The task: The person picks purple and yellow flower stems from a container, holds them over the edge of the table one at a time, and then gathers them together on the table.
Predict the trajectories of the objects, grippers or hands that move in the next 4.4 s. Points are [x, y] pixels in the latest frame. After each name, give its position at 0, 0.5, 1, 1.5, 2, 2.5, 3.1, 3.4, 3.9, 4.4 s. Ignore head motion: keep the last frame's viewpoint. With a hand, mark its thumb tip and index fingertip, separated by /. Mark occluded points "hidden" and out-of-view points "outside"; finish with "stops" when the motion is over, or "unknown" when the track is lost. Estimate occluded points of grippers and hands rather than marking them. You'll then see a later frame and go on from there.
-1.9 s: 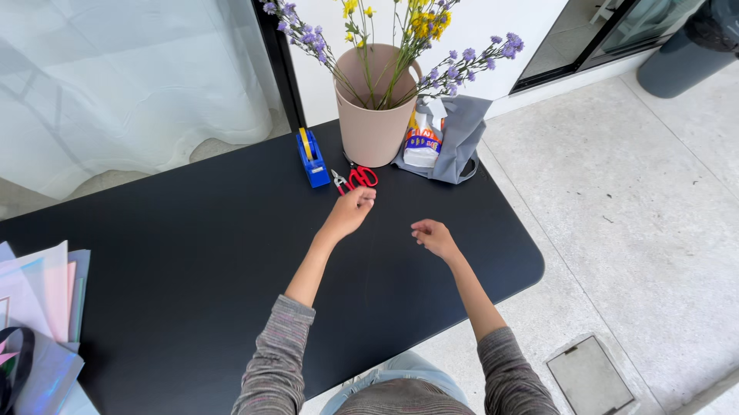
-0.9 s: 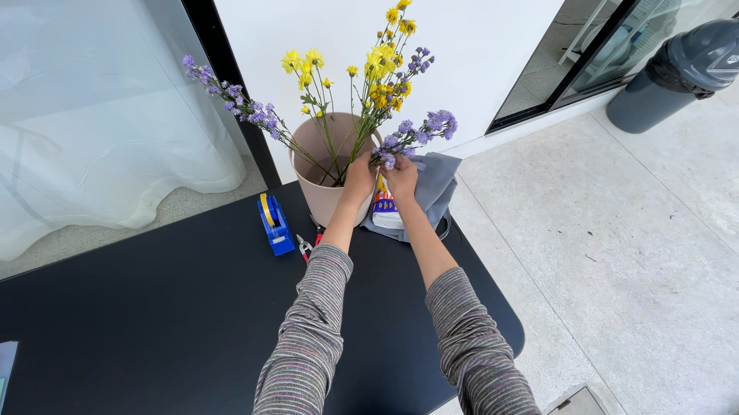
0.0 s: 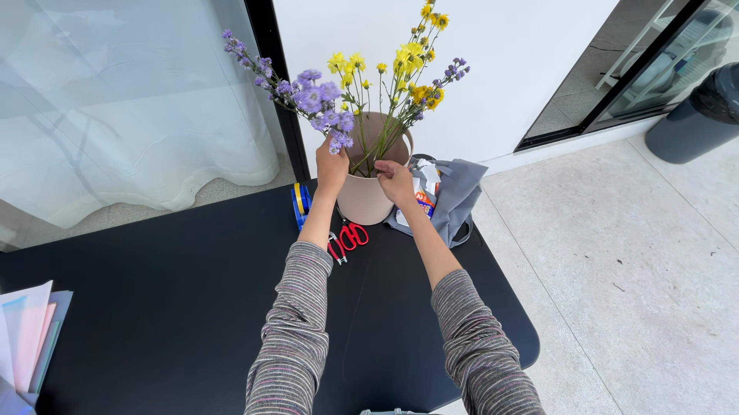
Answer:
purple flower stem: [335, 138] [315, 148] [289, 152] [289, 138] [258, 123] [189, 126] [203, 228] [214, 302] [161, 368] [222, 343]
left hand: [339, 145]/[338, 129] [332, 154]/[338, 145] [320, 153]/[324, 152] [317, 148]/[320, 150] [290, 134]/[298, 135] [227, 131]/[231, 125] [214, 223]/[213, 213] [261, 313]/[258, 292] [232, 401]/[237, 384] [255, 406]/[260, 393]
right hand: [379, 175]/[375, 161] [349, 182]/[342, 157] [346, 178]/[342, 161] [348, 180]/[342, 159] [347, 169]/[360, 166] [362, 153]/[361, 168] [396, 228]/[391, 229] [378, 320]/[373, 319] outside outside

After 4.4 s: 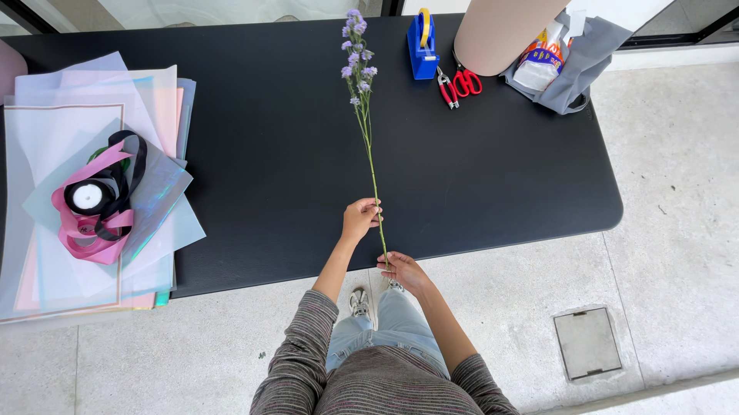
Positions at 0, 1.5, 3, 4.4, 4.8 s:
purple flower stem: [367, 141] outside outside outside outside
left hand: [378, 208]/[380, 199] outside outside outside outside
right hand: [387, 252]/[379, 256] [365, 351]/[341, 336] outside outside outside

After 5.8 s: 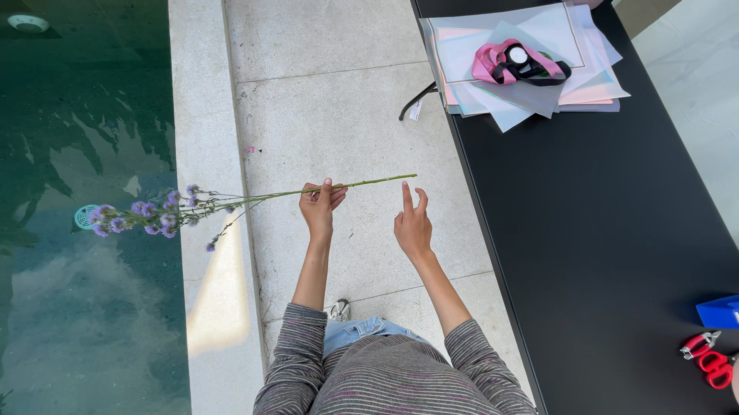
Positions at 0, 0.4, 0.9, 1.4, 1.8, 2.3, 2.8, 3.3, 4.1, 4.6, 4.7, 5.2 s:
purple flower stem: [251, 198] [251, 195] [253, 189] [328, 138] [539, 200] [658, 314] [655, 296] [640, 287] [652, 284] [680, 285] stops
left hand: [328, 178]/[326, 187] [328, 174]/[325, 185] [331, 175]/[330, 185] [400, 191]/[394, 198] [537, 267]/[526, 268] [618, 347]/[608, 341] [625, 309]/[623, 308] [617, 297]/[614, 297] [647, 296]/[636, 292] outside outside outside
right hand: [403, 216]/[406, 183] [402, 216]/[409, 178] [406, 219]/[414, 184] [461, 243]/[457, 236] [512, 304]/[511, 295] [561, 347]/[564, 345] [589, 317]/[589, 315] [583, 306]/[584, 305] [616, 325]/[613, 322] outside outside outside

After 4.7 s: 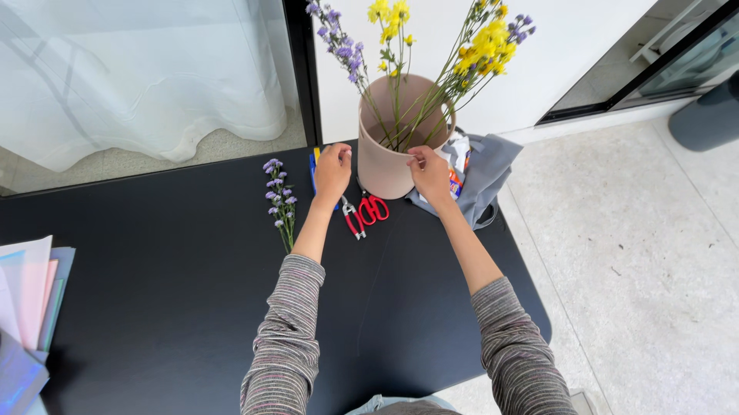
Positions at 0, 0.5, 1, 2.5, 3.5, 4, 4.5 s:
purple flower stem: [361, 86] [361, 86] [352, 84] [321, 85] [314, 85] [282, 55] [242, 117]
left hand: [347, 153]/[350, 150] [361, 104]/[351, 98] [364, 97]/[357, 97] [342, 107]/[343, 103] [338, 105]/[340, 102] [332, 84]/[333, 78] [288, 122]/[288, 117]
right hand: [413, 160]/[409, 153] [383, 118]/[380, 112] [378, 123]/[375, 119] [391, 138]/[383, 137] [397, 134]/[390, 130] [397, 143]/[398, 151] [431, 120]/[426, 114]

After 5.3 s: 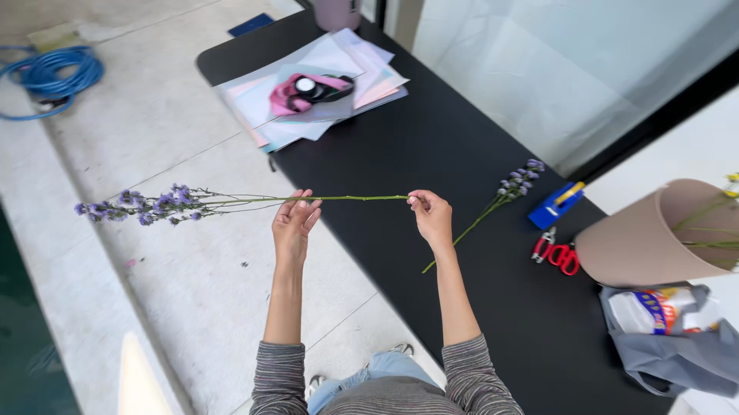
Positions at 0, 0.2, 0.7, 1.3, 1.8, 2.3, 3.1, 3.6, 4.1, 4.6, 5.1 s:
purple flower stem: [245, 201] [161, 277] [59, 401] [77, 386] [112, 368] [84, 373] [69, 355] [70, 359] [75, 359] [96, 257] [400, 187]
left hand: [305, 203]/[300, 192] [217, 259]/[215, 255] [120, 350]/[119, 354] [119, 347]/[120, 352] [150, 330]/[151, 337] [151, 328]/[152, 335] [159, 314]/[159, 309] [154, 320]/[157, 318] [149, 316]/[154, 317] [192, 283]/[192, 282] [385, 240]/[387, 233]
right hand: [413, 199]/[409, 195] [326, 228]/[323, 219] [246, 311]/[222, 283] [230, 315]/[213, 280] [240, 309]/[222, 275] [259, 302]/[246, 272] [280, 301]/[258, 283] [275, 306]/[252, 281] [262, 309]/[245, 277] [311, 284]/[305, 276] [383, 258]/[386, 249]

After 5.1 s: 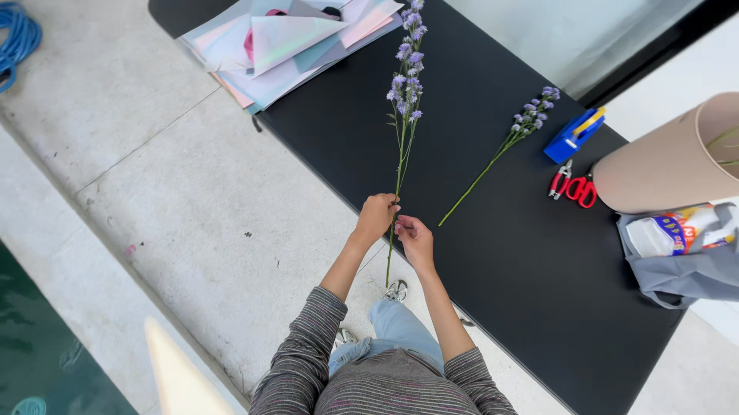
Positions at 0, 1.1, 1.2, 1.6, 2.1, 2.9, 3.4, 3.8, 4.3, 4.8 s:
purple flower stem: [405, 144] [511, 165] [508, 167] [508, 170] [516, 161] [533, 152] stops
left hand: [397, 206]/[398, 197] [497, 176]/[495, 177] [497, 176]/[494, 177] [494, 178]/[490, 180] [501, 175]/[494, 178] outside outside outside outside [736, 117]/outside
right hand: [397, 225]/[400, 215] [488, 189]/[487, 186] [487, 190]/[486, 187] [486, 191]/[486, 189] [502, 200]/[500, 199] outside outside outside [736, 154]/outside [721, 139]/[733, 130]

